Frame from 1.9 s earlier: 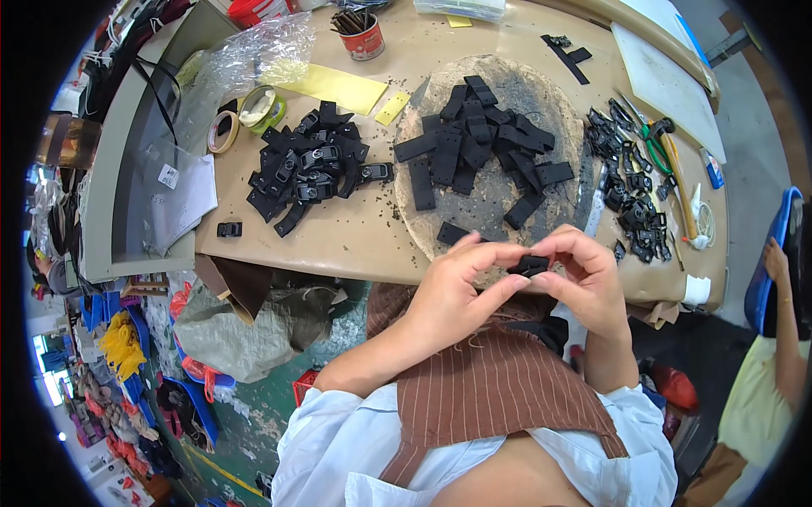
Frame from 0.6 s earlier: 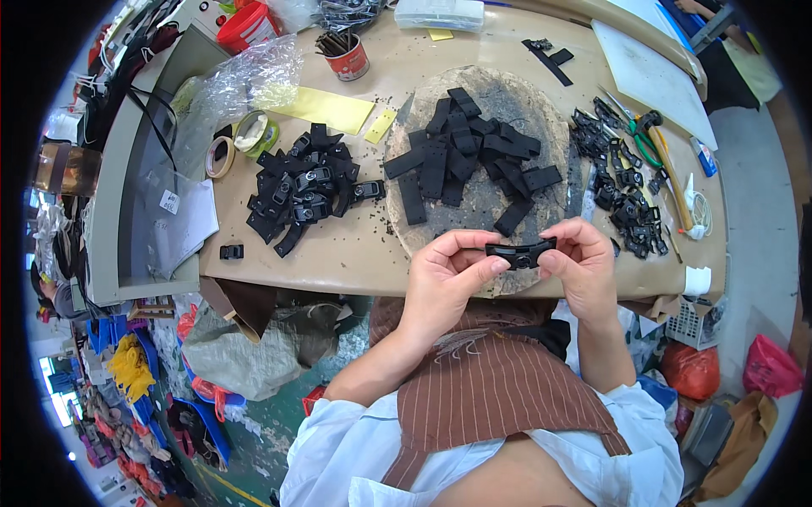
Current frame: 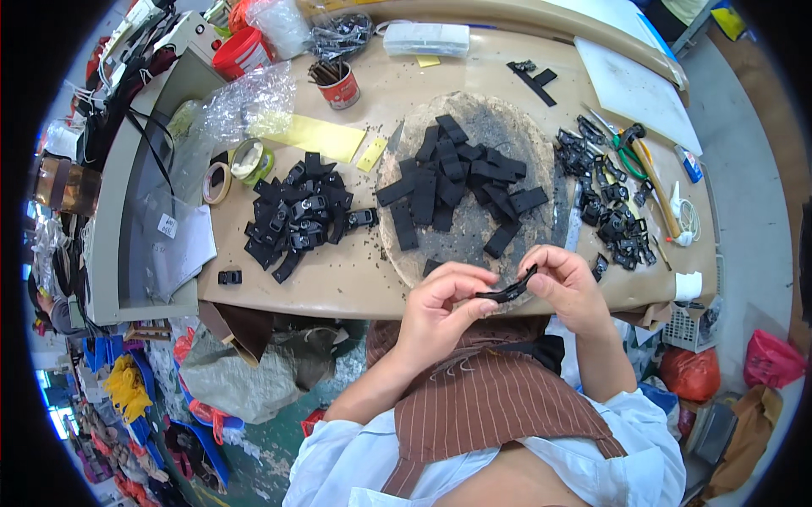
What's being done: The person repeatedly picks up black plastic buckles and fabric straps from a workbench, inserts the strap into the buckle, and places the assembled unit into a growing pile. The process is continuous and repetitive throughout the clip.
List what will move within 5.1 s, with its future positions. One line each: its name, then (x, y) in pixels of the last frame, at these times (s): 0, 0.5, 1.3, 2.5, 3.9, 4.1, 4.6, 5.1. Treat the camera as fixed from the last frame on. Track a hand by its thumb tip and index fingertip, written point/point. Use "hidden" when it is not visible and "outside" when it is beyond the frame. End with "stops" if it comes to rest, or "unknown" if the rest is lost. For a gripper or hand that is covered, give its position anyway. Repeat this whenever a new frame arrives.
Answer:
black plastic buckle: (509, 293) (481, 296) (313, 122) stops
black fabric strap: (502, 293) (485, 291) (318, 152) stops
long black fabric strap: (534, 85) (534, 85) (534, 85) (534, 85) outside outside hidden hidden
black plastic buckle: hidden hidden hidden (440, 274) (463, 268) (463, 277) (494, 277) (495, 315)
left hand: (489, 303)/(487, 293) (463, 295)/(464, 288) (396, 246)/(394, 226) (451, 279)/(447, 267) (462, 276)/(467, 265) (464, 276)/(471, 266) (491, 282)/(502, 282) (489, 306)/(498, 299)
right hand: (527, 277)/(524, 272) (506, 297)/(506, 290) (594, 202)/(594, 198) (509, 243)/(516, 222) outside/(622, 4) (570, 30)/(571, 26) (520, 284)/(493, 262) (508, 320)/(507, 306)

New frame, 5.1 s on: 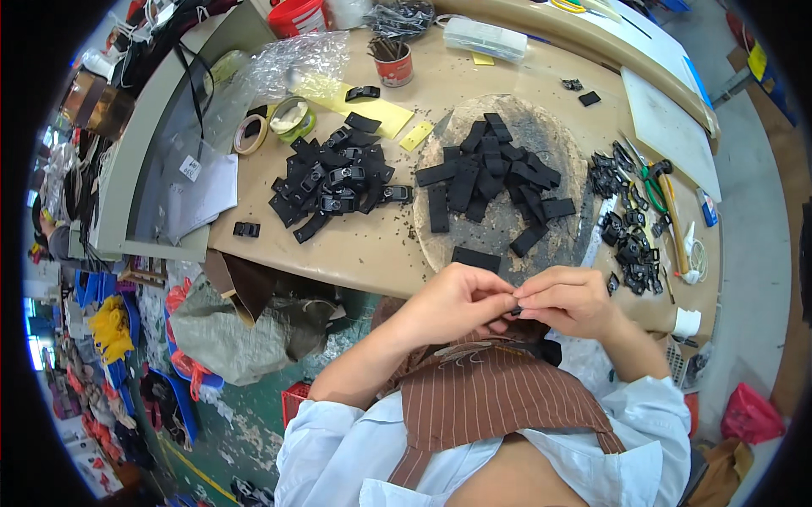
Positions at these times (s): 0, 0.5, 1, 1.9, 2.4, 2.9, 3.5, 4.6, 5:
black plastic buckle: (515, 308) (511, 307) (523, 312) (507, 253) (546, 250) (546, 258) (527, 283) stops
black fabric strap: (463, 185) (463, 185) (463, 185) (463, 185) (461, 184) (451, 189) (514, 245) (518, 287) (519, 273)
left hand: (511, 298)/(518, 294) (507, 306)/(514, 299) (522, 303)/(527, 303) (505, 229)/(520, 229) (456, 190)/(444, 177) (453, 199)/(449, 190) (505, 256)/(517, 242) (520, 307)/(523, 281) (511, 289)/(510, 270)
right hand: (527, 315)/(529, 300) (522, 320)/(513, 288) (537, 316)/(536, 293) (507, 279)/(508, 257) (552, 252)/(550, 231) (551, 267)/(552, 252) (541, 296)/(553, 280) (536, 280)/(538, 265) (546, 280)/(550, 263)

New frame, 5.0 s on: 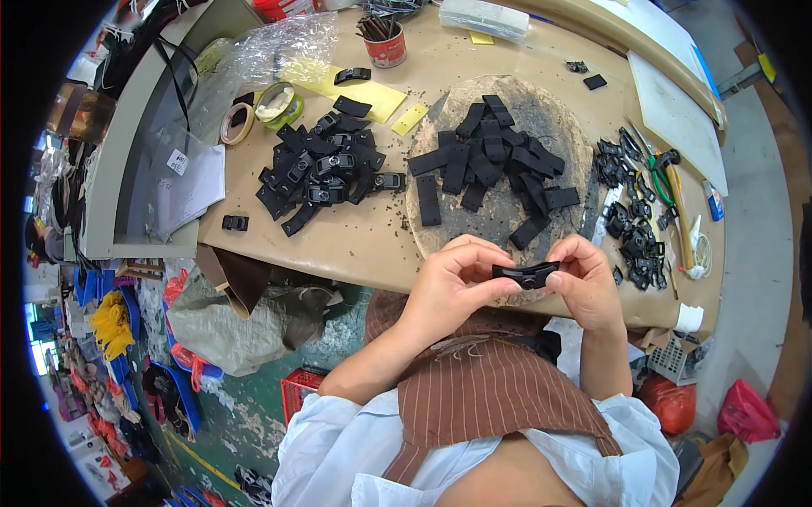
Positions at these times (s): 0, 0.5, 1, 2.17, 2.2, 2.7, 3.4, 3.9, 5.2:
black plastic buckle: (528, 278) (533, 270) (522, 250) (444, 206) (412, 187) hidden hidden hidden hidden
black fabric strap: (520, 270) (523, 264) (514, 243) (457, 204) (426, 184) hidden hidden hidden hidden
black plastic buckle: hidden hidden hidden hidden hidden (618, 195) (520, 271) (501, 271) (550, 270)
left hand: (511, 287)/(511, 267) (509, 267)/(515, 260) (497, 252)/(502, 249) (466, 226)/(457, 203) (429, 199)/(417, 178) (413, 205)/(404, 180) (513, 268)/(525, 263) (506, 267)/(509, 260) (461, 181)/(452, 165)
right hand: (549, 279)/(553, 260) (561, 260)/(550, 255) (548, 237)/(540, 238) (556, 225)/(545, 231) (575, 202)/(567, 199) (627, 197)/(623, 189) (529, 287)/(523, 252) (519, 293)/(526, 279) (559, 288)/(567, 249)

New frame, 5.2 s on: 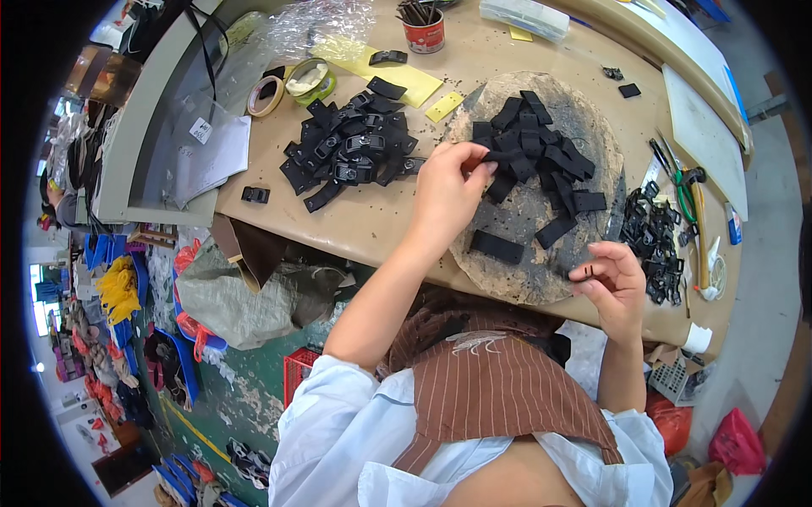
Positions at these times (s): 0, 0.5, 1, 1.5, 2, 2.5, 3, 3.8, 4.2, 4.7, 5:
black plastic buckle: (574, 273) (554, 282) (552, 282) (551, 279) (540, 283) (544, 263) (548, 260) (515, 251) hidden hidden hidden
black fabric strap: (497, 157) (546, 237) (551, 263) (542, 285) (536, 279) (536, 255) (546, 251) (488, 242) (450, 166) (403, 87) (403, 87)
black plastic buckle: hidden hidden hidden hidden hidden hidden hidden (713, 237) (700, 230) (694, 213) (593, 244)
left hand: (492, 174)/(483, 157) (531, 252)/(539, 242) (538, 280)/(550, 256) (543, 300)/(550, 272) (528, 288)/(535, 251) (530, 271)/(530, 250) (527, 255)/(524, 238) (487, 244)/(494, 232) (342, 126)/(325, 114) (609, 456)/(628, 442) (564, 329)/(571, 245)
right hand: (580, 292)/(592, 254) (566, 303)/(583, 286) (558, 289)/(567, 269) (558, 283)/(563, 263) (553, 275)/(548, 253) (566, 268)/(563, 248) (568, 265)/(571, 248) (542, 258)/(539, 249) (684, 230)/(692, 224) (688, 219)/(696, 206) (596, 248)/(598, 224)

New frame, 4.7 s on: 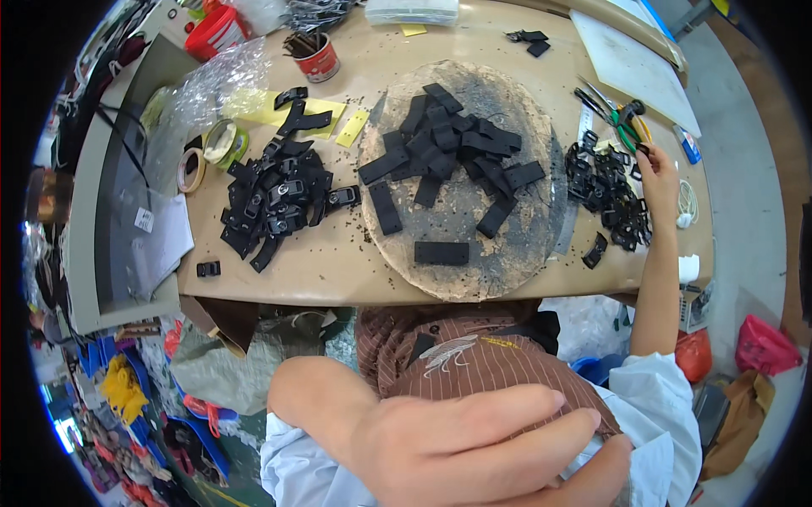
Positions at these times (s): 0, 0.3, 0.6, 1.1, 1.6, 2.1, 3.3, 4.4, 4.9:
black plastic buckle: (642, 150) (519, 227) (421, 278) (429, 300) (442, 300) (461, 302) (455, 295) (470, 283) (452, 282)
black fabric strap: (382, 166) (382, 166) (382, 166) (382, 166) (382, 166) (382, 166) (482, 239) (496, 266) (476, 272)
left hand: (585, 458)/(602, 441) (521, 320)/(497, 234) (457, 276)/(468, 263) (469, 280)/(472, 276) (472, 288)/(475, 278) (480, 281)/(480, 273) (474, 265)/(483, 242) (481, 291)/(491, 263) (474, 282)/(470, 236)
right hand: (639, 157)/(644, 142) (542, 221)/(536, 196) (480, 279)/(467, 244) (487, 297)/(485, 284) (506, 286)/(491, 258) (512, 295)/(507, 280) (514, 291)/(521, 273) (509, 285)/(514, 261) (498, 281)/(487, 259)

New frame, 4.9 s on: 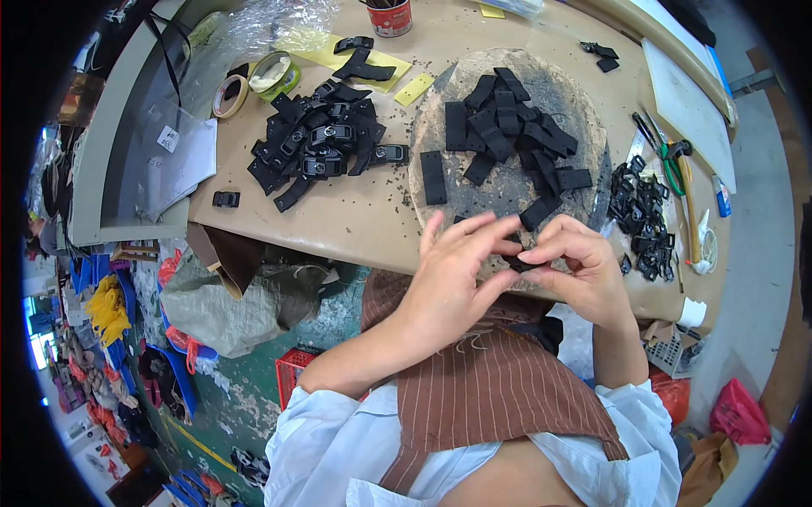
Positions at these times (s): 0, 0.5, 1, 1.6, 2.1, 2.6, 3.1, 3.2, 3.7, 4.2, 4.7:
black plastic buckle: (524, 262) (534, 249) (534, 266) (387, 171) hidden hidden hidden hidden hidden hidden hidden
black fabric strap: (514, 261) (526, 240) (525, 265) (400, 172) hidden hidden hidden hidden hidden hidden hidden
black plastic buckle: hidden hidden hidden hidden (559, 220) (534, 275) (527, 263) (522, 263) (521, 281) (538, 261) (537, 313)
black fabric strap: (434, 177) (434, 177) (434, 177) (434, 177) (434, 177) (434, 177) (434, 177) (434, 177) (434, 177) (434, 167) (492, 224)
left hand: (509, 271)/(516, 223) (513, 251)/(508, 222) (506, 274)/(513, 254) (360, 164)/(366, 153) (531, 241)/(534, 208) (519, 269)/(519, 268) (520, 254)/(525, 242) (518, 258)/(526, 244) (513, 276)/(518, 269) (434, 186)/(416, 169) (477, 218)/(490, 208)
right hand: (533, 275)/(528, 251) (555, 254)/(552, 230) (554, 264)/(556, 248) (589, 203)/(596, 186) (588, 213)/(589, 194) (542, 296)/(547, 276) (533, 275)/(549, 248) (532, 275)/(537, 229) (532, 294)/(528, 275) (554, 278)/(559, 248) (546, 315)/(561, 297)

